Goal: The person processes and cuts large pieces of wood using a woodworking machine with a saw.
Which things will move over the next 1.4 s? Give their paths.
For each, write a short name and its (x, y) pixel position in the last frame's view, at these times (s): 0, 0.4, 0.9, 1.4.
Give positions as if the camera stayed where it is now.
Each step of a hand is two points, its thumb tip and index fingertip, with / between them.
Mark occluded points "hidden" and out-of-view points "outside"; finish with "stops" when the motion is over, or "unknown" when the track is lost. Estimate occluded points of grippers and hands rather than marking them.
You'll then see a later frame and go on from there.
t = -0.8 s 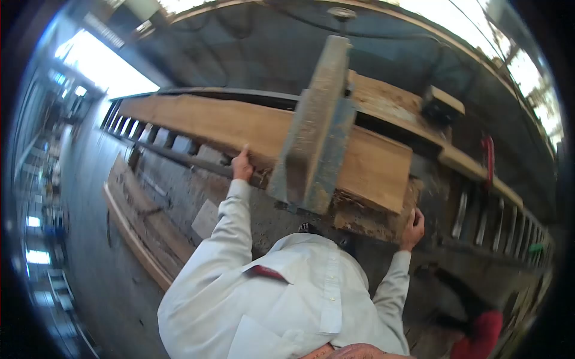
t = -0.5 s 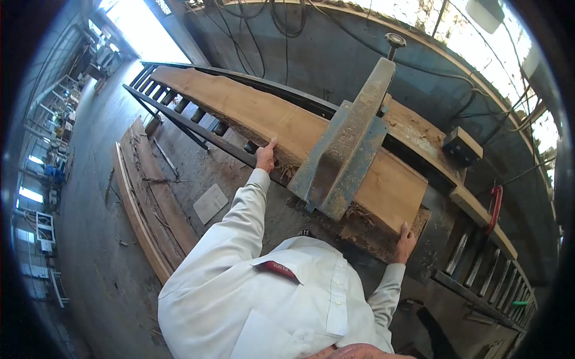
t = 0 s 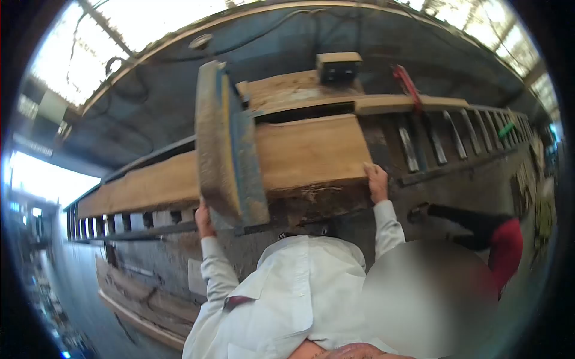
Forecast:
long wooden plank: (182, 179) (170, 182) (171, 183) (164, 185)
left hand: (201, 196)/(209, 202) (192, 198)/(196, 197) (191, 198)/(191, 194) (196, 209)/(194, 199)
right hand: (367, 165)/(365, 166) (376, 161)/(386, 152) (362, 178)/(376, 163) (365, 179)/(379, 163)

